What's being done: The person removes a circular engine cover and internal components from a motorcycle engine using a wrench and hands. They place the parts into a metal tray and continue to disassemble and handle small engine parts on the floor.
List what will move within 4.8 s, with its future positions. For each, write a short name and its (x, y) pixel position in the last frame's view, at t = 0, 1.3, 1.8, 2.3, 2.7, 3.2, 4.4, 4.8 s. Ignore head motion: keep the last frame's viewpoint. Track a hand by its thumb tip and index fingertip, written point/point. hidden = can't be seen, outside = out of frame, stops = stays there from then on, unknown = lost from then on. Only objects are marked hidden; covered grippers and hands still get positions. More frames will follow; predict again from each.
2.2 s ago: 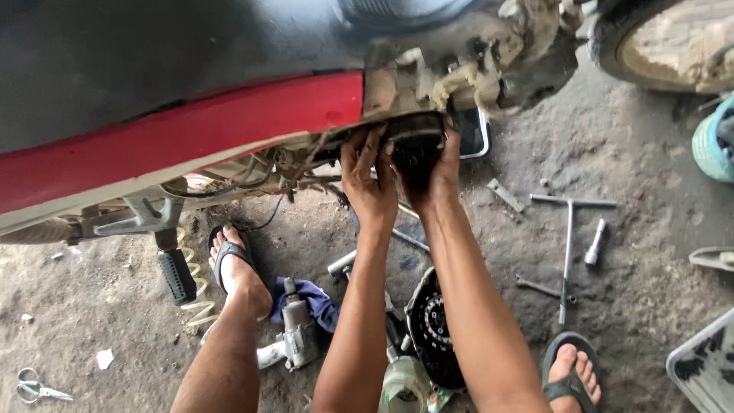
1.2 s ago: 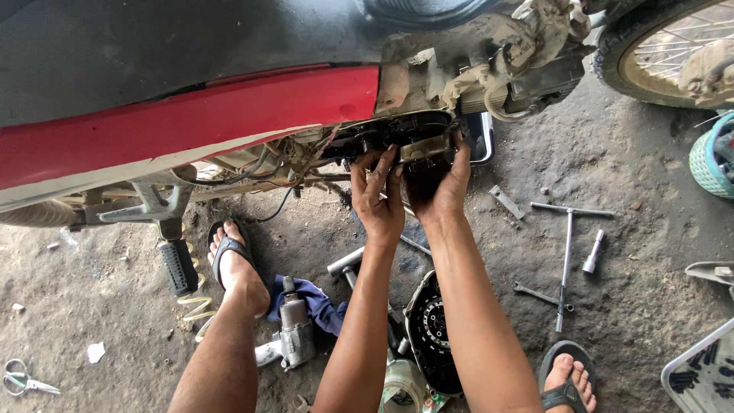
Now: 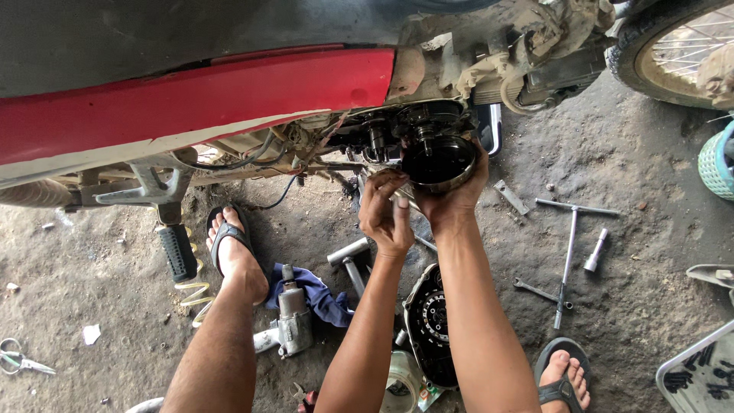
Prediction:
round metal clutch drum: (439, 164) (447, 170) (460, 174) (477, 201) (485, 219) (476, 229) (488, 229) (497, 183)
left hand: (403, 195)/(405, 179) (383, 165)/(398, 154) (389, 153)/(412, 135) (389, 155)/(410, 137) (392, 158)/(408, 137) (395, 158)/(409, 137) (409, 156)/(423, 137) (425, 155)/(425, 141)
right hand: (473, 140)/(439, 129) (484, 147)/(454, 130) (498, 152)/(467, 135) (516, 178)/(478, 158) (532, 196)/(486, 172) (524, 203)/(479, 179) (533, 203)/(489, 178) (540, 160)/(495, 141)

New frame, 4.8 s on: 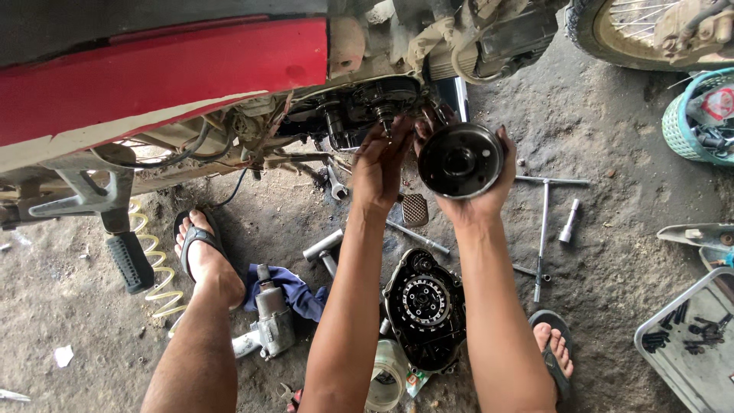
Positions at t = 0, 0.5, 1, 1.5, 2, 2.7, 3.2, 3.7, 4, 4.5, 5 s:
round metal clutch drum: (460, 162) (456, 172) (491, 207) (498, 216) (494, 217) (513, 222) (529, 219) (524, 223) (527, 231) (529, 241) (518, 202)
left hand: (389, 139)/(387, 125) (396, 130)/(390, 129) (419, 163)/(412, 149) (427, 167)/(418, 152) (425, 171)/(415, 161) (403, 191)/(401, 185) (477, 265)/(513, 245) (473, 261)/(502, 253) (432, 210)/(464, 198) (470, 207)/(470, 198) (445, 194)/(440, 185)
right hand: (499, 134)/(454, 119) (495, 147)/(455, 131) (535, 183)/(492, 157) (557, 189)/(492, 150) (554, 192)/(491, 149) (568, 196)/(535, 156) (585, 186)/(542, 155) (583, 202)/(539, 153) (583, 215)/(533, 147) (589, 224)/(537, 143) (533, 162)/(511, 148)

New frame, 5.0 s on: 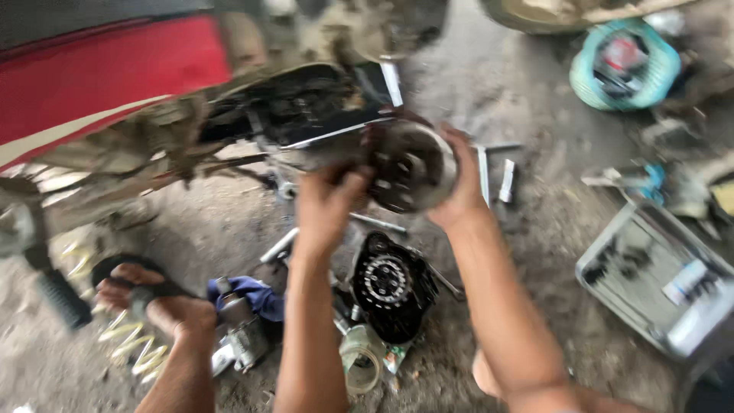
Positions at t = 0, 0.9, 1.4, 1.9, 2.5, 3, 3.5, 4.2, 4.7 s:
round metal clutch drum: (409, 164) (644, 272) (630, 288) (625, 288) (616, 288) stops
small oily metal piece: hidden (368, 163) (347, 174) (435, 199) (513, 222) hidden hidden hidden hidden
left hand: (367, 172)/(365, 165) (367, 159)/(377, 152) (342, 160)/(351, 145) (451, 196)/(462, 177) (512, 215)/(515, 206) (297, 151)/(325, 130) (286, 124)/(312, 110) (273, 129)/(290, 113) (272, 127)/(285, 119)
right hand: (438, 128)/(419, 119) (662, 273)/(672, 282) (644, 297)/(642, 294) (598, 234)/(598, 225) (520, 234)/(514, 219) unknown

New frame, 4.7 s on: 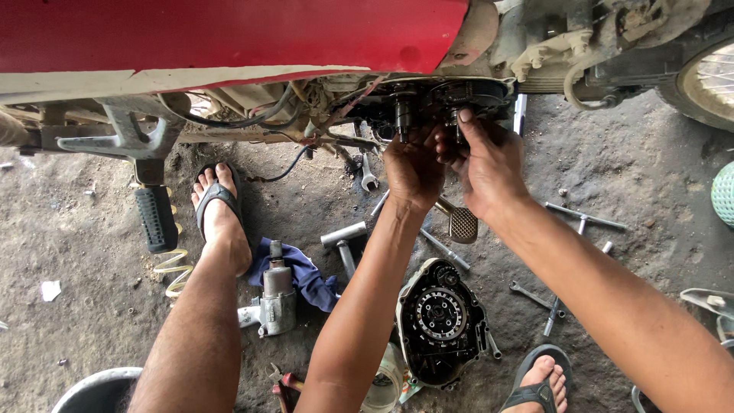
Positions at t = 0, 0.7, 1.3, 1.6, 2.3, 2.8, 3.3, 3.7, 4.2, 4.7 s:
roller bearing ring: (459, 118) (478, 204) (507, 310) (727, 398) hidden hidden hidden hidden hidden hidden
small dark splined hub: hidden hidden hidden hidden hidden (463, 117) (461, 121) (460, 125) (463, 161) (708, 364)
left hand: (412, 129)/(428, 126) (406, 135)/(426, 127) (391, 144)/(423, 135) (432, 136)/(434, 143) (314, 172)/(320, 169) (407, 148)/(430, 122) (415, 131)/(432, 121) (415, 128)/(433, 119) (417, 134)/(438, 124) (418, 133)/(428, 144)
right hand: (458, 111)/(455, 123) (438, 201)/(450, 199) (496, 313)/(499, 290) (710, 386)/(726, 389) (664, 373)/(678, 373) (485, 136)/(485, 138) (461, 110)/(470, 120) (461, 114)/(468, 120) (453, 158)/(460, 153) (684, 359)/(702, 358)

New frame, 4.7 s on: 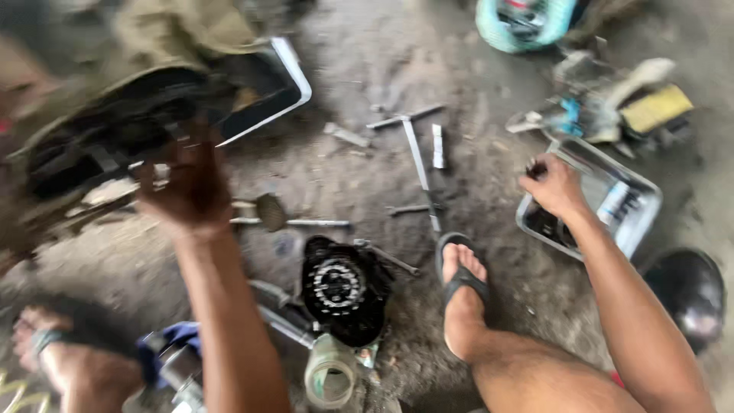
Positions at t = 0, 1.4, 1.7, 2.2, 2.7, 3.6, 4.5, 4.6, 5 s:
centrifugal clutch shoe assembly: hidden (140, 119) (140, 117) (150, 113) (149, 117) (156, 119) (195, 143) (196, 150) (243, 168)
left hand: (146, 158)/(167, 163) (57, 136)/(158, 119) (58, 131)/(155, 116) (108, 136)/(161, 141) (101, 138)/(161, 127) (126, 147)/(176, 141) (139, 164)/(192, 143) (140, 174)/(200, 150) (177, 173)/(229, 165)
right hand: (522, 178)/(533, 168) outside/(149, 94) (30, 90)/(151, 101) (94, 95)/(169, 102) (73, 91)/(154, 99) (93, 105)/(170, 117) (134, 129)/(210, 135) (133, 143)/(207, 149) (206, 150)/(256, 147)

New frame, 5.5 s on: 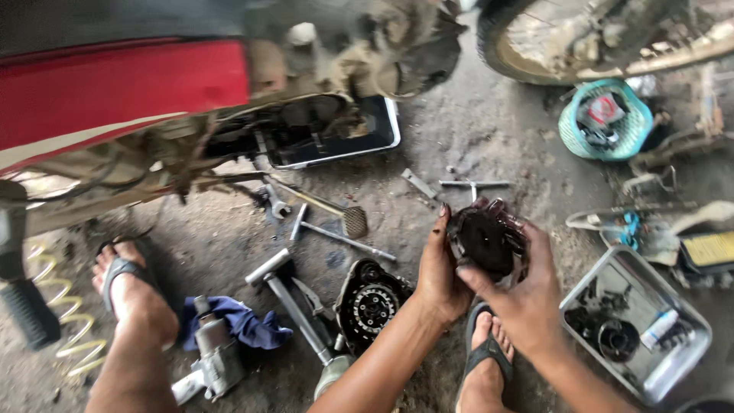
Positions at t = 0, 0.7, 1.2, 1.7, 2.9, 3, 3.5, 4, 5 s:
centrifugal clutch shoe assembly: (486, 241) (517, 263) (563, 264) (569, 271) (572, 276) (572, 276) (571, 274) (570, 273) (560, 274)
left hand: (445, 208)/(488, 201) (474, 225)/(522, 226) (464, 222)/(516, 227) (468, 223)/(520, 229) (473, 229)/(520, 233) (474, 229)/(519, 232) (474, 227)/(518, 230) (466, 223)/(508, 223) (462, 221)/(500, 220)
right hand: (465, 271)/(509, 226) (492, 289)/(550, 253) (616, 279)/(580, 257) (621, 289)/(586, 265) (629, 297)/(583, 268) (625, 293)/(582, 267) (621, 288)/(580, 266) (621, 293)/(583, 267) (590, 295)/(573, 283)

